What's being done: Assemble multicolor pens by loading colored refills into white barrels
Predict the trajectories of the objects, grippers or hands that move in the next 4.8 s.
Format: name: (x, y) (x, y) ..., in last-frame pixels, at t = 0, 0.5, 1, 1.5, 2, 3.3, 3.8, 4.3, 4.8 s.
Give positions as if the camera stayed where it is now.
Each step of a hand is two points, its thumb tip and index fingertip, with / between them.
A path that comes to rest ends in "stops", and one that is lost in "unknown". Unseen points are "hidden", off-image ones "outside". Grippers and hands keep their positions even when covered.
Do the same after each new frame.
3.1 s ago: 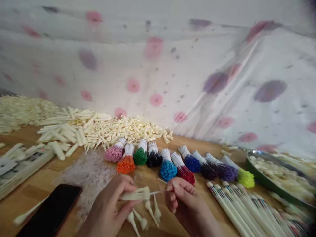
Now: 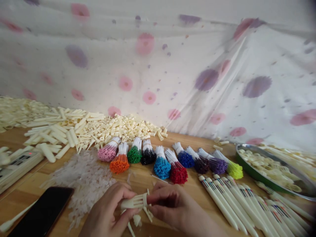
white slotted pen barrel: (133, 203) (133, 201) (132, 200) (116, 182) (88, 174) (118, 182) (132, 201) (135, 205) (134, 204)
orange-tipped refill: hidden hidden hidden hidden hidden (161, 182) (156, 206) (153, 210) (148, 208)
left hand: (133, 204)/(133, 204) (132, 203)/(132, 202) (132, 202)/(132, 201) (118, 183)/(115, 182) (92, 158)/(90, 162) (120, 185)/(119, 182) (124, 201)/(129, 197) (128, 205)/(133, 202) (132, 204)/(133, 202)
right hand: (147, 209)/(141, 212) (145, 217)/(141, 213) (144, 211)/(140, 205) (148, 186)/(149, 185) (118, 155)/(124, 156) (177, 189)/(190, 197) (171, 210)/(182, 213) (166, 215)/(178, 219) (159, 195)/(157, 210)

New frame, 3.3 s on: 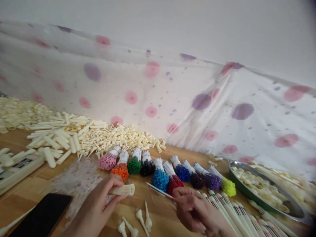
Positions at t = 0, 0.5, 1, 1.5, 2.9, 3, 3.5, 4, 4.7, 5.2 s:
white slotted pen barrel: (121, 190) (133, 210) (136, 215) (135, 213) (136, 222) (136, 224) (137, 229) (137, 220) (133, 211) (124, 192)
orange-tipped refill: (162, 192) (157, 216) (154, 219) (149, 218) hidden hidden hidden (142, 219) (140, 215) hidden
left hand: (123, 193)/(122, 190) (125, 210)/(131, 206) (129, 215)/(135, 211) (133, 213)/(135, 211) (140, 229)/(137, 220) (140, 231)/(138, 220) outside/(139, 227) (132, 223)/(137, 221) (126, 214)/(133, 214) (129, 194)/(125, 195)
right hand: (177, 199)/(188, 208) (171, 220)/(181, 224) (167, 225)/(177, 229) (161, 203)/(158, 220) (161, 225)/(152, 221) (160, 224)/(152, 221) (158, 226)/(153, 229) (155, 216)/(150, 230) (153, 228)/(146, 218) (152, 194)/(151, 197)

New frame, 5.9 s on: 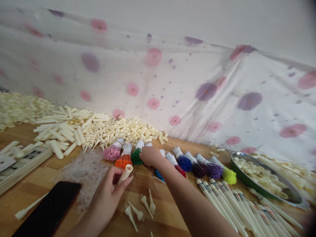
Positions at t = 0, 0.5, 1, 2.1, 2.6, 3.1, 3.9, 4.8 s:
white slotted pen barrel: (124, 175) (121, 172) (118, 177) (118, 177) (120, 179) (123, 181) (124, 180) (130, 202)
green-tipped refill: hidden (147, 165) (137, 186) (125, 186) (126, 188) (127, 180) (136, 175) (150, 197)
bundle of green refills: (137, 154) (137, 154) (137, 154) (137, 154) (137, 154) (138, 156) (133, 165) (133, 165)
left hand: (129, 176)/(124, 177) (127, 173)/(122, 172) (133, 179)/(129, 178) (129, 175)/(124, 184) (131, 177)/(127, 186) (131, 181)/(128, 188) (134, 180)/(130, 189) (127, 199)/(136, 202)
right hand: (138, 159)/(140, 156) (151, 176)/(151, 185) (147, 201)/(149, 208) (138, 150)/(140, 148) unknown

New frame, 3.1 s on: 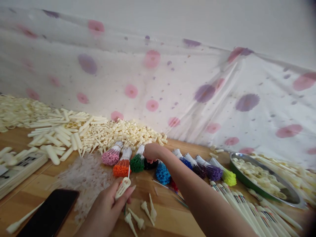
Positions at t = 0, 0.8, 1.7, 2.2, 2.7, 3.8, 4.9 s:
white slotted pen barrel: (122, 188) (124, 186) (131, 210) (132, 206) (128, 192) (104, 178) (135, 200)
green-tipped refill: (127, 186) (136, 181) (151, 205) (149, 200) (151, 206) (132, 194) (160, 205)
bundle of green refills: (138, 160) (134, 170) stops
left hand: (131, 188)/(128, 196) (134, 187)/(130, 195) (128, 207)/(137, 210) (140, 206)/(139, 212) (138, 191)/(139, 186) (121, 173)/(116, 178) (125, 198)/(141, 192)
right hand: (139, 154)/(140, 152) (156, 176)/(156, 184) (169, 203)/(173, 209) (162, 188)/(155, 203) (151, 190)/(150, 199) (142, 198)/(143, 208) (170, 208)/(175, 215)

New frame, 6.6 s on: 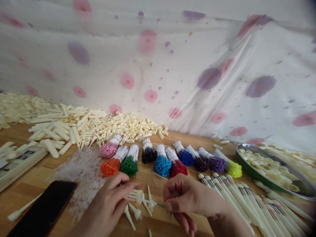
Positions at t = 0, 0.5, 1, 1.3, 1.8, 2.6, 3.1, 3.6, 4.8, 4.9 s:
white slotted pen barrel: (133, 196) (134, 199) (134, 196) (133, 195) (123, 185) (132, 195) (135, 201) (137, 202) (132, 195) (131, 192)
green-tipped refill: (155, 203) (151, 206) (143, 199) (136, 197) hidden hidden hidden hidden (136, 196) (132, 194)
teal tweezers: (192, 199) (192, 199) (192, 199) (192, 199) (192, 199) (173, 190) (158, 197) (158, 198) (155, 199) (162, 190)
left hand: (121, 193)/(140, 185) (121, 195)/(142, 187) (124, 197)/(144, 186) (128, 197)/(143, 184) (125, 187)/(134, 174) (135, 200)/(137, 195) (133, 205)/(143, 191) (135, 208)/(144, 194) (126, 194)/(135, 190) (124, 191)/(132, 188)
right hand: (163, 207)/(171, 211) (158, 210)/(165, 216) (149, 188)/(147, 192) (148, 190)/(147, 195) (170, 167)/(173, 175) (183, 193)/(172, 188) (178, 204)/(163, 196) (173, 202)/(162, 198) (172, 203)/(159, 196) (170, 191)/(161, 189)

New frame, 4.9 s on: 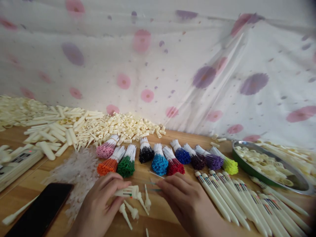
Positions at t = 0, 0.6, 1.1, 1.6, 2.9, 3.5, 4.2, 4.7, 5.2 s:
white slotted pen barrel: (127, 192) (124, 177) (126, 173) (138, 169) (141, 165) (133, 177) (139, 190) (141, 192) (141, 189)
green-tipped refill: (127, 194) hidden hidden hidden hidden (135, 179) (139, 191) (142, 194) (142, 189)
black-tipped refill: hidden hidden hidden hidden (151, 153) (167, 188) (161, 200) (161, 203) (157, 195)
teal tweezers: (157, 188) (166, 192) stops
left hand: (120, 191)/(128, 188) (129, 181)/(128, 178) (132, 175)/(130, 174) (149, 156)/(146, 158) (149, 156)/(148, 157) (134, 178)/(139, 175) (129, 185)/(143, 185) (131, 188)/(145, 188) (132, 186)/(146, 182)
right hand: (165, 189)/(156, 188) (159, 156)/(161, 159) (152, 156)/(154, 152) (154, 154)/(154, 150) (152, 159)/(155, 162) (187, 201)/(194, 207) (184, 212)/(187, 217) (180, 215)/(186, 219) (160, 198)/(165, 205)

